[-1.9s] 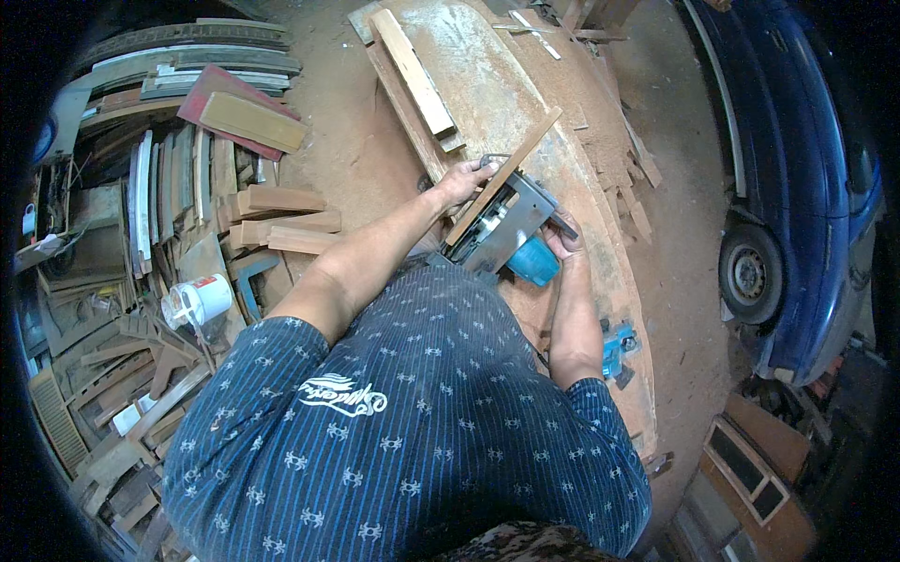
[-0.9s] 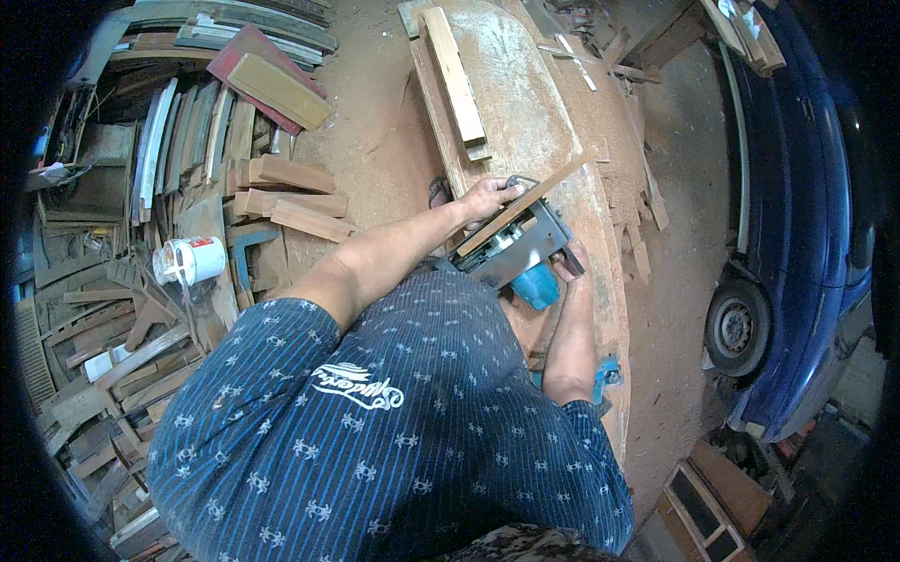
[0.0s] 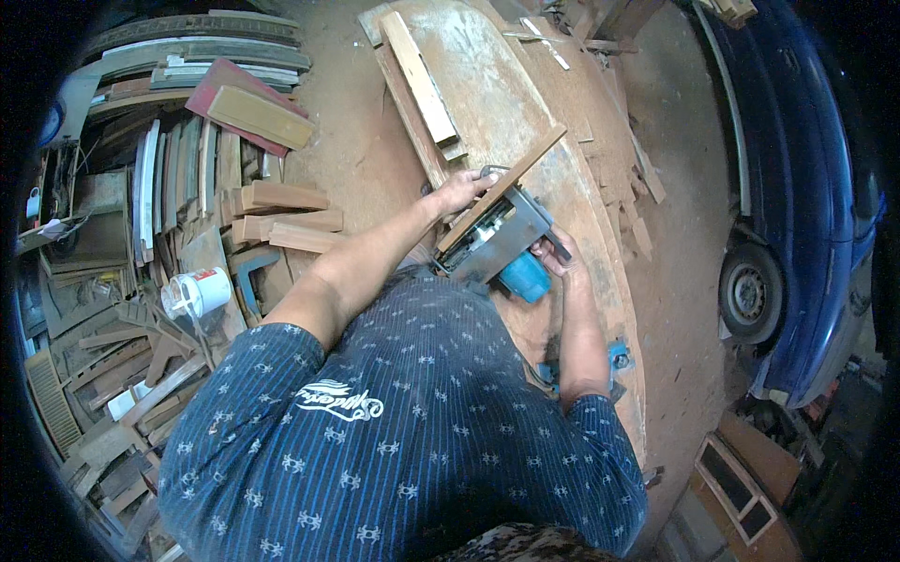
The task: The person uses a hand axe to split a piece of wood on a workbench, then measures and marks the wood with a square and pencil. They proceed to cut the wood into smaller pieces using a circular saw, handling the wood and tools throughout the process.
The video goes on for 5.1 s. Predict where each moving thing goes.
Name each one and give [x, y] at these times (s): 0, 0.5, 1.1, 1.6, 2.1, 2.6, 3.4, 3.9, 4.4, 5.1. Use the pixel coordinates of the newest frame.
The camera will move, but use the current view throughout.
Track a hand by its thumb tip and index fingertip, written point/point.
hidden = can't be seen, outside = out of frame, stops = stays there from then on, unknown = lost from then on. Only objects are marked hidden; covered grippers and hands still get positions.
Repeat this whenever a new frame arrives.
teal circular saw with wooden guide fence: [503, 243] [488, 251] [488, 258] [487, 258] [485, 251] [477, 235] [510, 228] [501, 212] [475, 218] [461, 214]
left hand: [495, 181]/[503, 181] [511, 190]/[511, 195] [518, 205]/[515, 211] [517, 206]/[519, 207] [499, 187]/[494, 187] [507, 277]/[486, 276] [487, 274]/[495, 254] [459, 190]/[487, 245] [431, 97]/[449, 88] [436, 92]/[452, 83]
right hand: [550, 222]/[534, 222] [545, 241]/[527, 244] [537, 262]/[526, 269] [532, 259]/[531, 272] [526, 251]/[529, 261] [520, 228]/[514, 235] [527, 266]/[537, 270] [501, 259]/[515, 247] [475, 239]/[495, 238] [459, 232]/[479, 238]

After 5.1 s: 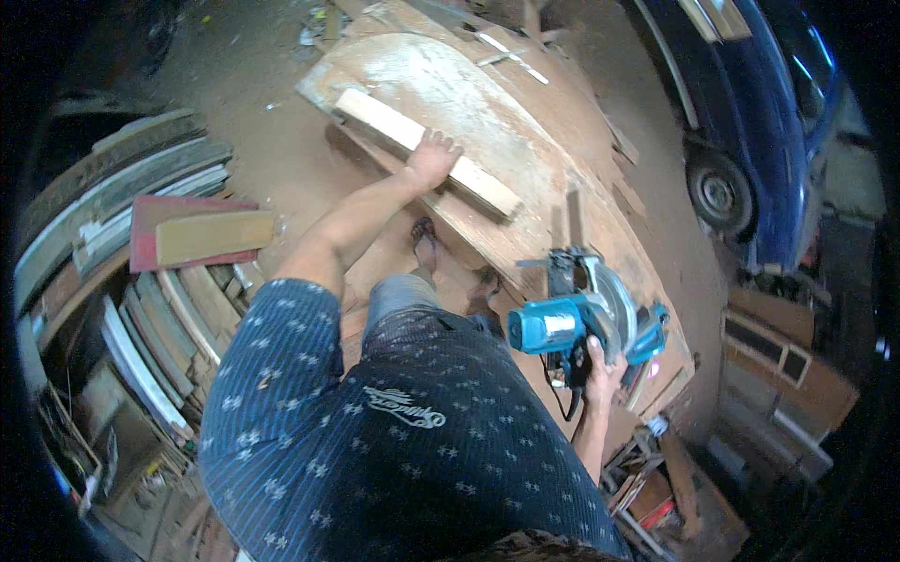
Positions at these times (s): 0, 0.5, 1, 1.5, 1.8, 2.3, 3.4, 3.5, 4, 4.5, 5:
teal circular saw with wooden guide fence: [577, 316] [559, 285] [546, 254] [536, 245] [532, 241] [589, 286] [580, 259] [575, 254] [546, 247] [539, 237] [540, 236]
pale wooden beam with tenon ends: [427, 150] [460, 158] stops
left hand: [446, 165]/[457, 148] [532, 247]/[517, 238] [506, 227]/[490, 224] [493, 219]/[477, 216] [494, 217]/[479, 214] [730, 370]/[723, 357] [532, 241]/[518, 240] [535, 233]/[520, 233] [513, 221]/[499, 223] [502, 212]/[490, 217] [505, 214]/[493, 218]
right hand: [593, 339]/[595, 327] [569, 316]/[575, 304] [556, 288]/[562, 270] [544, 280]/[545, 260] [542, 275]/[544, 258] [581, 327]/[589, 307] [589, 301]/[594, 281] [584, 297]/[589, 277] [559, 277]/[563, 264] [550, 265]/[552, 251] [552, 265]/[555, 248]

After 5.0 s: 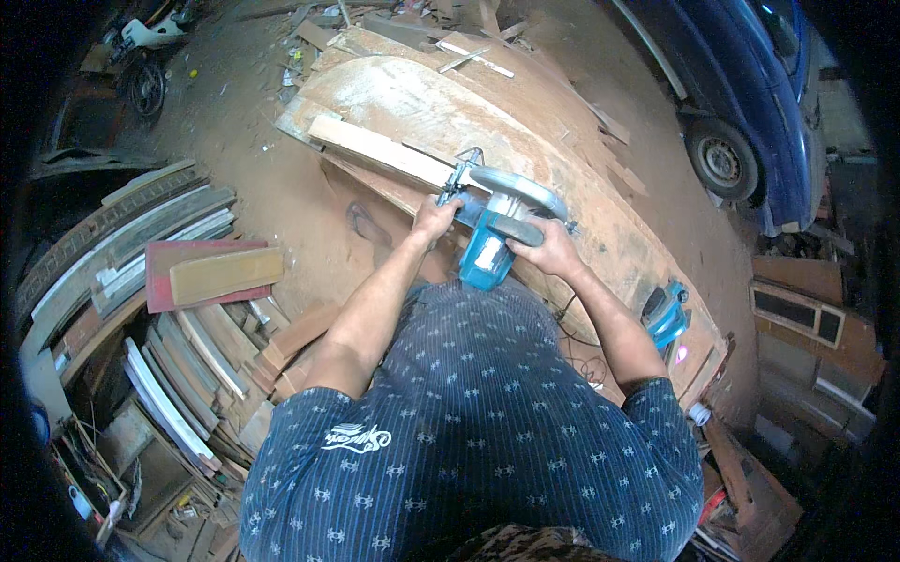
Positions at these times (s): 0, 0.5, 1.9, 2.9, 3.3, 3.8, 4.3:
teal circular saw with wooden guide fence: [501, 218] [507, 224] [493, 220] [431, 200] [421, 198] [382, 180] [364, 175]
left hand: [462, 202]/[454, 209] [468, 205]/[462, 214] [446, 198]/[440, 205] [384, 181]/[392, 187] [379, 183]/[383, 191] [349, 173]/[352, 176] [333, 165]/[337, 169]
right hand: [512, 246]/[517, 227] [520, 255]/[522, 236] [496, 255]/[502, 235] [433, 240]/[438, 227] [419, 237]/[428, 224] [371, 213]/[380, 196] [357, 207]/[362, 189]

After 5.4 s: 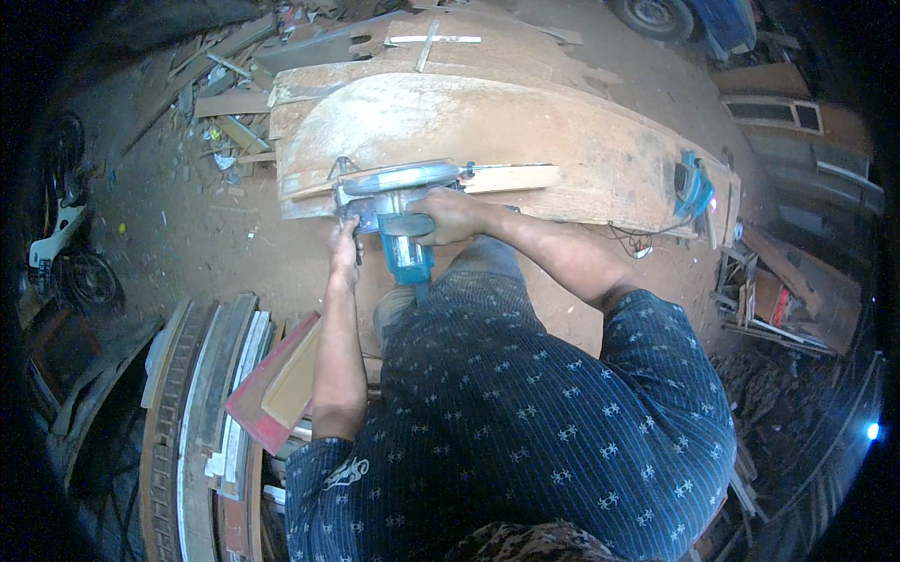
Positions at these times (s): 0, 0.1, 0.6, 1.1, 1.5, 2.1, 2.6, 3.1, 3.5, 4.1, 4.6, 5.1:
teal circular saw with wooden guide fence: [398, 208] [395, 209] [381, 212] [349, 218] [353, 220] [636, 177] [672, 204] [666, 201] [662, 203] [655, 212] [632, 228] [640, 230]
pale wooden beam with tenon ends: [458, 181] [458, 181] [458, 181] [458, 181] [458, 181] [430, 187] [425, 196] [424, 229] [433, 205] [400, 210] [415, 185] [441, 181]
left hand: [355, 218]/[357, 223] [352, 218]/[354, 224] [340, 221]/[342, 228] [313, 227]/[315, 234] [309, 232]/[309, 238] [524, 189]/[510, 152] [499, 212]/[499, 174] [487, 275]/[490, 204] [415, 276]/[379, 227] [316, 263]/[304, 234] [332, 226]/[316, 195] [424, 199]/[427, 172]
right hand: [417, 242]/[421, 224] [413, 243]/[419, 225] [397, 246]/[401, 226] [357, 253]/[363, 232] [373, 259]/[374, 236] [639, 204]/[638, 192] [668, 230]/[669, 217] [666, 224]/[664, 210] [663, 225]/[662, 216] [662, 237]/[663, 223] [641, 263]/[644, 248] [647, 259]/[650, 246]

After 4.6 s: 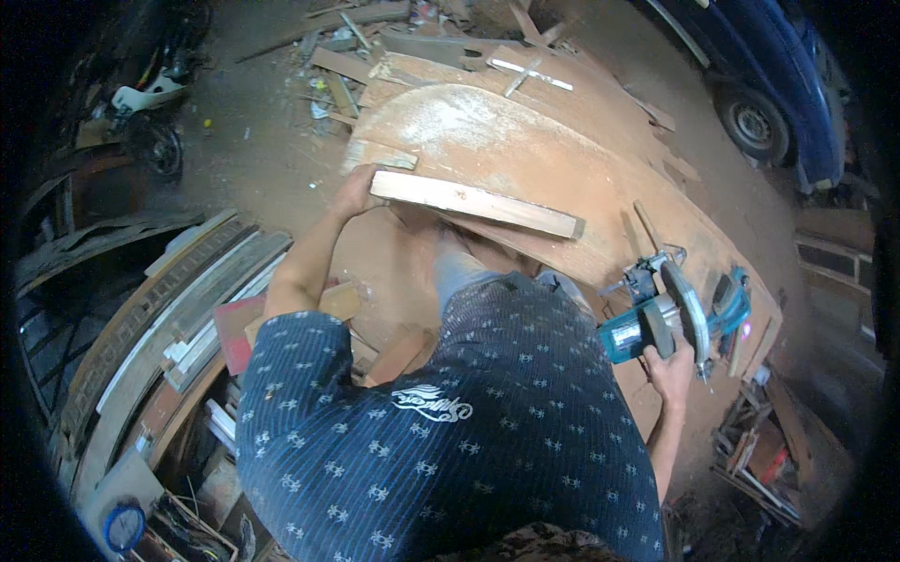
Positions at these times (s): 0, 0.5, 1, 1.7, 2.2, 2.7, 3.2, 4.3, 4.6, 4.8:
teal circular saw with wooden guide fence: [655, 312] [663, 318] [673, 317] [644, 293] [628, 282] [615, 275] [602, 267] [569, 253] [554, 247] [542, 242]
pale wooden beam with tenon ends: [477, 202] [498, 208] stops
left hand: [387, 203]/[385, 170] [477, 215]/[489, 192] [466, 209]/[479, 187] [600, 271]/[587, 275] [582, 259]/[571, 261] [566, 253]/[563, 256] [553, 247]/[551, 253] [520, 233]/[519, 241] [504, 227]/[505, 235] [492, 223]/[493, 231]
right hand: [652, 349]/[660, 336] [659, 349]/[667, 338] [666, 341]/[673, 334] [651, 327]/[655, 311] [640, 312]/[644, 296] [626, 307]/[628, 291] [613, 301]/[617, 286] [579, 284]/[582, 269] [563, 279]/[566, 266] [549, 274]/[555, 263]

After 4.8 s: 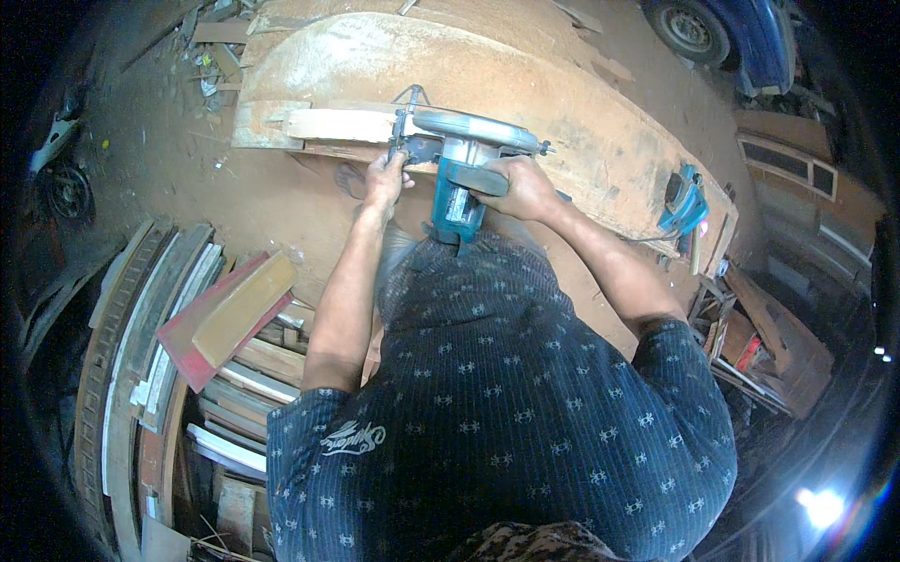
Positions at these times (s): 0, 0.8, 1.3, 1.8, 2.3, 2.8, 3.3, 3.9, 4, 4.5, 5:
teal circular saw with wooden guide fence: [465, 160] [420, 153] [401, 149] [379, 149] [351, 145] [331, 144] [287, 141] [497, 107] [586, 114] [660, 147] [602, 145]
pale wooden beam with tenon ends: [382, 128] [382, 128] [382, 128] [382, 128] [382, 128] [382, 128] [382, 128] [382, 128] [382, 128] [409, 151] [391, 160]
left hand: [404, 151]/[408, 159] [359, 146]/[366, 154] [341, 146]/[347, 154] [325, 147]/[332, 155] [299, 149]/[307, 155] [281, 149]/[290, 153] [245, 150]/[252, 157] [357, 149]/[360, 154] [403, 148]/[407, 159] [438, 140]/[436, 151] [337, 177]/[354, 160]
right hand: [479, 196]/[484, 181] [430, 189]/[434, 175] [405, 185]/[413, 173] [381, 185]/[391, 170] [352, 182]/[361, 169] [328, 181]/[340, 165] [273, 179]/[289, 162] [522, 147]/[524, 113] [632, 138]/[607, 104] [623, 146]/[624, 145] [578, 187]/[579, 181]

